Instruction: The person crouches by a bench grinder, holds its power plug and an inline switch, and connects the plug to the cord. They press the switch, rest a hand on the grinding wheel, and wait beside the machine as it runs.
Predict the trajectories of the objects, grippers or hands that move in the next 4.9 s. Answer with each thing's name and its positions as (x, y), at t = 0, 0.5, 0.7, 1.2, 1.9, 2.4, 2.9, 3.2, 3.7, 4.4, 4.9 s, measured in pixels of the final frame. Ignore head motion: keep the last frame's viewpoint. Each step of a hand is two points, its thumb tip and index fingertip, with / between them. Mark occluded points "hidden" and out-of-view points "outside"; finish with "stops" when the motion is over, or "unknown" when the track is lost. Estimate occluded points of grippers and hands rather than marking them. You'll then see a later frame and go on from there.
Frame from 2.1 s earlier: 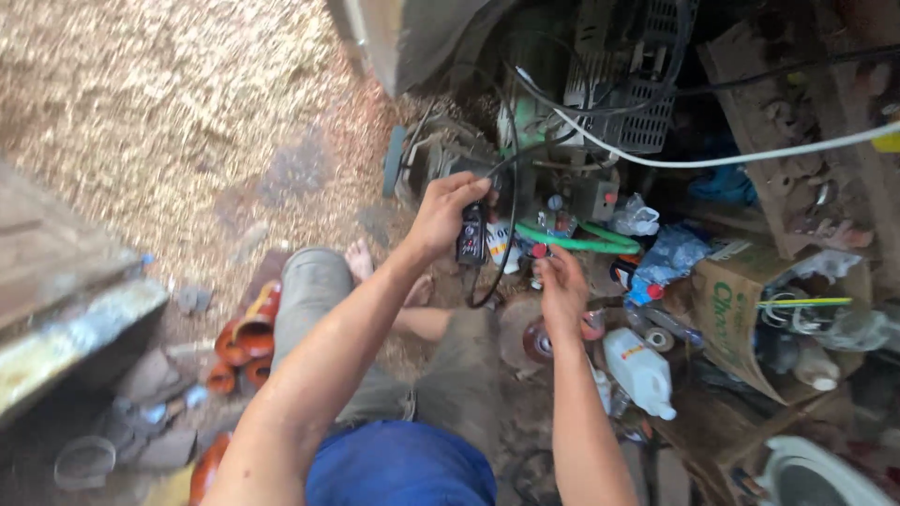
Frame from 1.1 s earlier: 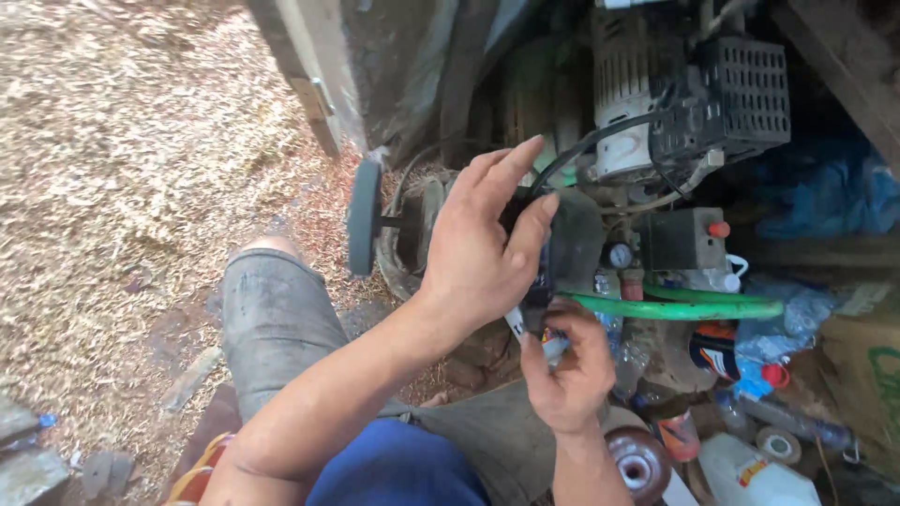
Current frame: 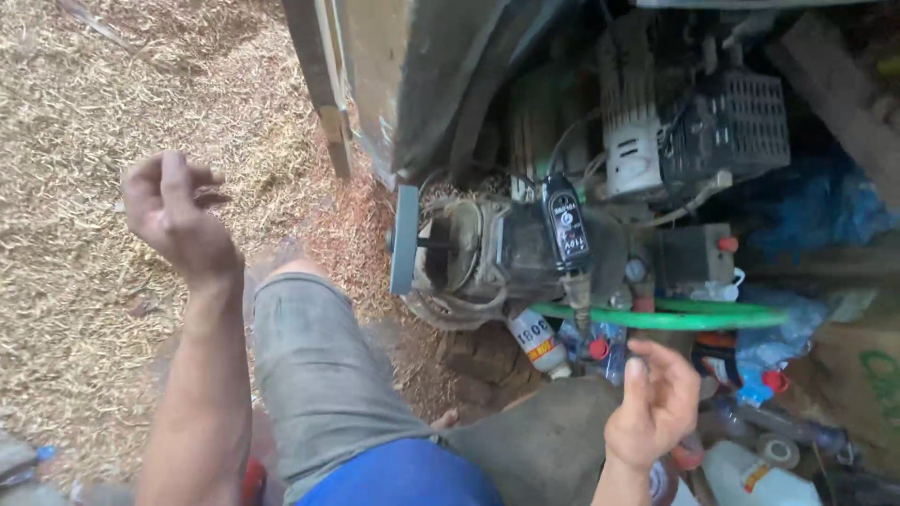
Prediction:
left hand: (171, 158)/(182, 162) (319, 264)/(309, 257) (316, 265)/(307, 257) (322, 262)/(312, 256) (323, 260)/(312, 255) (324, 262)/(313, 258) (324, 261)/(315, 256) stops
right hand: (632, 365)/(653, 352) (536, 374)/(540, 363) (506, 363)/(511, 349) (506, 365)/(509, 353) (482, 377)/(488, 366) (474, 381)/(480, 370) (475, 382)/(480, 370) (474, 382)/(479, 370) (469, 385)/(472, 372) (464, 389)/(467, 375) (462, 390)/(464, 376)

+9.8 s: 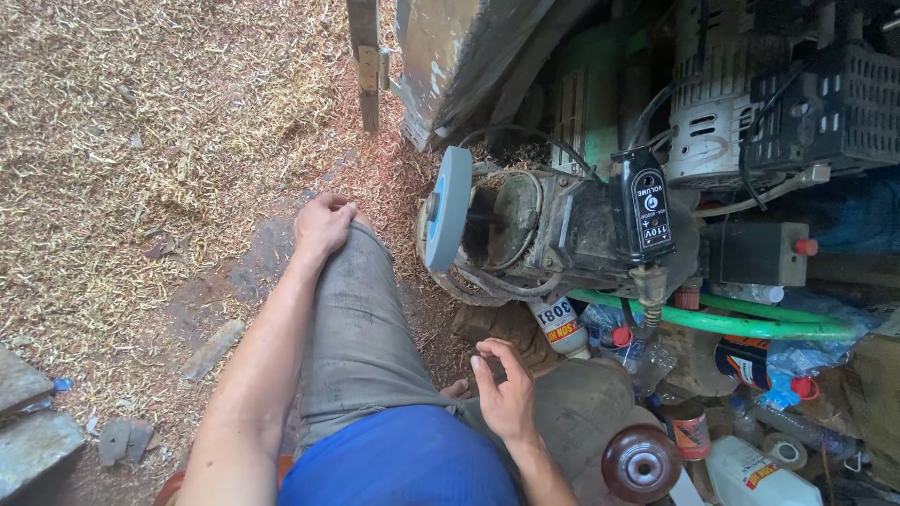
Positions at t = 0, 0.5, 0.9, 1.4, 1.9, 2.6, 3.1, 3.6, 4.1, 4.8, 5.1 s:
right hand: (477, 359)/(482, 346) (475, 359)/(480, 346) (475, 360)/(479, 347) (475, 360)/(479, 347) (474, 360)/(479, 346) (868, 351)/(855, 340) (787, 262)/(787, 262) (788, 259)/(785, 263) (787, 265)/(784, 263) (792, 273)/(785, 270) (788, 274)/(782, 276)

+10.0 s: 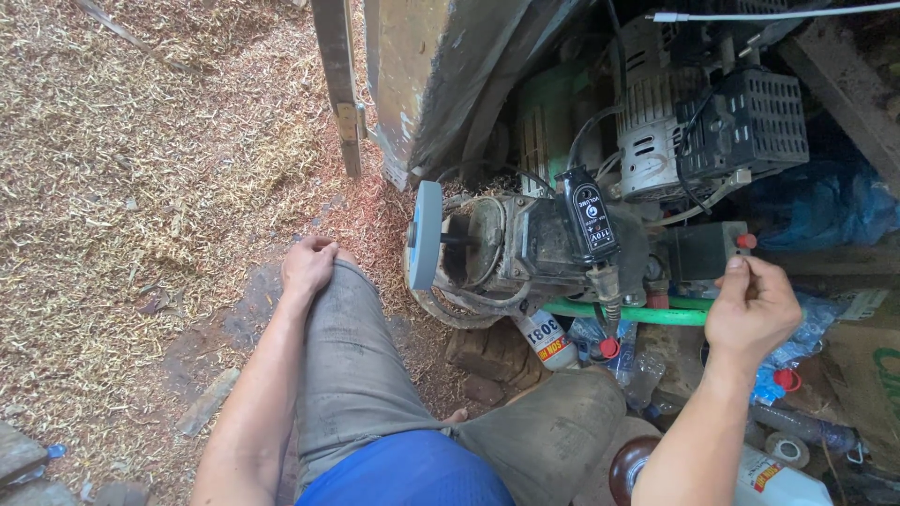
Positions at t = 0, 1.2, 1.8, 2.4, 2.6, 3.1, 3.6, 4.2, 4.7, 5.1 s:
black corded handheld tool with 110V label: (589, 219) (589, 219) (589, 219) (589, 219) (589, 219) (589, 219) (570, 222) (619, 269) stops
right hand: (737, 265)/(732, 265) (739, 267)/(733, 267) (737, 266)/(732, 267) (737, 266)/(732, 265) (738, 265)/(732, 265) (732, 280)/(707, 281) (608, 301)/(588, 300) (615, 326)/(601, 313) (618, 332)/(602, 318) (619, 332)/(603, 317)

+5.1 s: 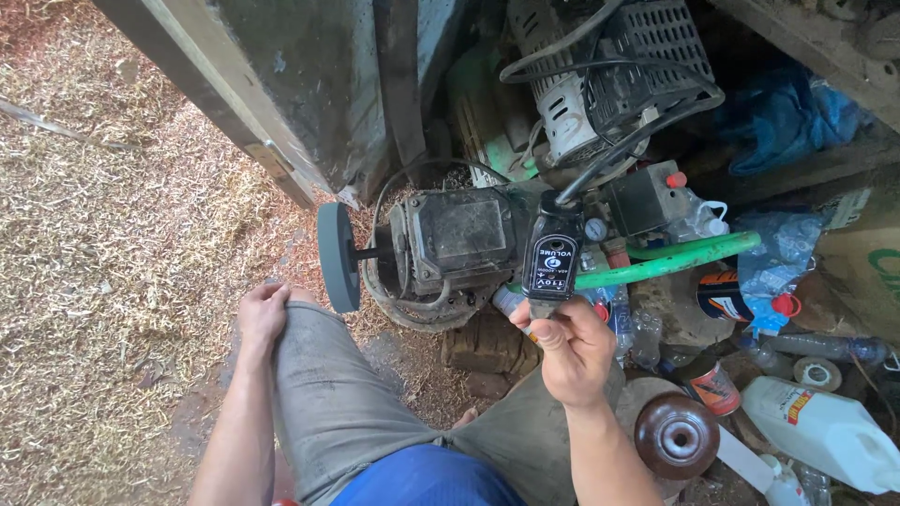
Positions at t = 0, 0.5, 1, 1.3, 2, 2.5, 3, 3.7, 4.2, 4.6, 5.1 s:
black corded handheld tool with 110V label: (554, 256) (553, 256) (551, 263) (548, 267) (577, 287) (562, 289) (553, 281) (581, 271) (626, 193) (617, 172) (608, 181)
left hand: (286, 287)/(282, 284) (284, 288)/(280, 287) (281, 287)/(278, 286) (281, 287)/(280, 286) (278, 288)/(276, 284) (277, 284)/(275, 281) (277, 283)/(277, 281) (249, 254)/(253, 224) (537, 188)/(499, 170) (533, 169)/(474, 146) (525, 159)/(476, 136)
right hand: (539, 327)/(530, 311) (540, 325)/(532, 313) (539, 333)/(533, 320) (537, 337)/(530, 323) (567, 353)/(545, 322) (570, 357)/(542, 329) (570, 355)/(543, 327) (573, 351)/(553, 330) (607, 171)/(596, 167) (633, 175)/(620, 170) (566, 203)/(555, 197)

